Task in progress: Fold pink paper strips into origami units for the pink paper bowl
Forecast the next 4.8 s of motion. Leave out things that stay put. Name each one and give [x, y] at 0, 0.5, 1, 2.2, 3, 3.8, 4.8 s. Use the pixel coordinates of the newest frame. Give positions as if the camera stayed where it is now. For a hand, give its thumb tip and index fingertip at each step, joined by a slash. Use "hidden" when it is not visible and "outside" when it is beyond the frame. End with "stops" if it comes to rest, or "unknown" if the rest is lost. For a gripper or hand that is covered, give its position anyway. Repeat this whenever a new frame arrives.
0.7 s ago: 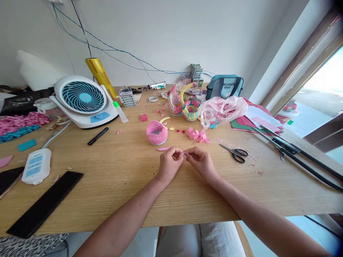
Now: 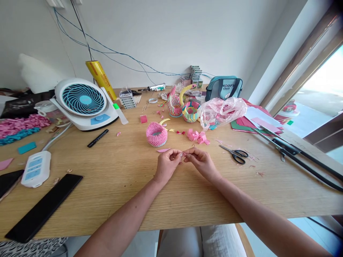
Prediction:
thin stick with small pink paper piece: [184, 153] [185, 154] [186, 154] [185, 156] [192, 148] [189, 152] [189, 156]
left hand: [182, 155]/[183, 156] [185, 155]/[185, 156] [186, 156]/[186, 158] [184, 156]/[183, 160] [168, 151]/[168, 152] [186, 156]/[186, 159] [187, 160]/[190, 159]
right hand: [185, 156]/[184, 155] [187, 156]/[187, 155] [187, 155]/[188, 156] [186, 155]/[189, 161] [192, 149]/[192, 151] [189, 155]/[187, 155] [192, 156]/[189, 158]

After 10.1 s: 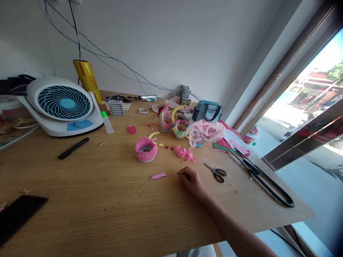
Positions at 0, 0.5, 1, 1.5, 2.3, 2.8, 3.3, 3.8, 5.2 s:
flat pink paper strip: [158, 176] [159, 178] [170, 173] [170, 179] [170, 182] [168, 184] [168, 185] [169, 187] [171, 182]
right hand: [182, 174]/[180, 176] [162, 176]/[164, 177] [169, 174]/[169, 172] [168, 179]/[166, 179] [168, 182]/[166, 182] [167, 183]/[166, 183] [167, 185]/[167, 184] [167, 187]/[167, 187] [172, 182]/[169, 183]

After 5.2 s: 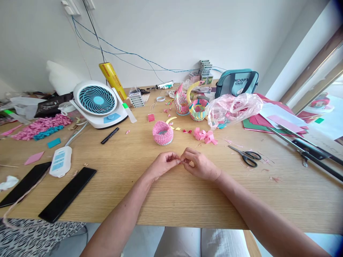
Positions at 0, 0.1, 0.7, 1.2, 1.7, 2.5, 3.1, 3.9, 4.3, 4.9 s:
flat pink paper strip: [181, 161] [181, 161] [177, 149] [181, 155] [179, 160] [179, 159] [179, 152] [175, 155] [174, 158] [176, 160]
left hand: [182, 161]/[181, 161] [182, 161]/[181, 162] [178, 153]/[180, 154] [182, 159]/[182, 163] [183, 156]/[184, 159] [181, 155]/[180, 157] [179, 155]/[179, 148] [179, 157]/[181, 152] [181, 159]/[179, 155] [183, 161]/[182, 160]
right hand: [186, 163]/[182, 164] [186, 163]/[183, 164] [181, 154]/[183, 155] [185, 150]/[183, 148] [182, 154]/[181, 154] [182, 152]/[183, 154] [183, 151]/[184, 154] [180, 156]/[180, 154] [181, 158]/[180, 155] [186, 161]/[183, 158]

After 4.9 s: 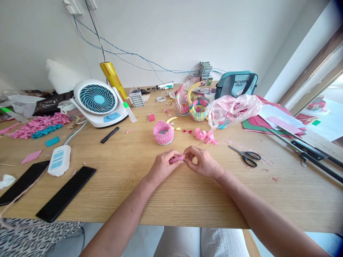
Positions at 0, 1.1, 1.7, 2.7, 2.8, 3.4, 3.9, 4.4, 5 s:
pink origami bowl with yellow neck: [163, 133] [163, 133] [163, 133] [162, 130] [164, 131] [164, 136] [167, 136] [172, 140] [166, 136]
flat pink paper strip: [177, 159] [179, 157] [175, 156] [172, 154] stops
thin stick with small pink paper piece: hidden hidden [185, 153] hidden hidden [181, 136] [171, 140] [170, 143] [184, 127]
left hand: [184, 160]/[182, 159] [184, 158]/[184, 158] [175, 150]/[174, 150] [159, 137]/[153, 129] [156, 135]/[151, 128] [158, 135]/[158, 130] [171, 140]/[173, 143] [173, 142]/[175, 145] [166, 139]/[164, 132]
right hand: [187, 161]/[184, 158] [184, 156]/[182, 153] [186, 153]/[188, 153] [167, 136]/[167, 138] [164, 138]/[165, 138] [181, 136]/[181, 136] [176, 141]/[170, 143] [173, 143]/[171, 142] [188, 126]/[189, 128]

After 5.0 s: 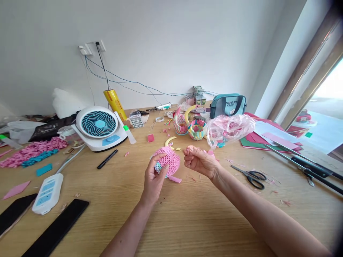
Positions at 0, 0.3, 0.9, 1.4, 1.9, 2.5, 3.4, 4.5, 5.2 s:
pink origami bowl with yellow neck: [167, 161] [156, 155] [157, 156] [157, 158] [155, 159] [155, 158] [168, 164] stops
thin stick with small pink paper piece: [185, 151] [181, 159] [178, 167] [178, 167] [175, 167] [175, 165] [183, 155] stops
left hand: [167, 164]/[165, 156] [169, 169]/[172, 164] [171, 171]/[176, 169] [171, 172]/[176, 169] [168, 172]/[174, 169] [170, 170]/[173, 167] [162, 161]/[157, 151] [169, 165]/[160, 152] [170, 166]/[162, 153]
right hand: [189, 150]/[190, 151] [183, 158]/[183, 158] [178, 167]/[178, 168] [178, 169]/[177, 168] [175, 168]/[176, 169] [176, 165]/[177, 165] [184, 154]/[184, 153] [183, 156]/[184, 156] [182, 157]/[183, 157]

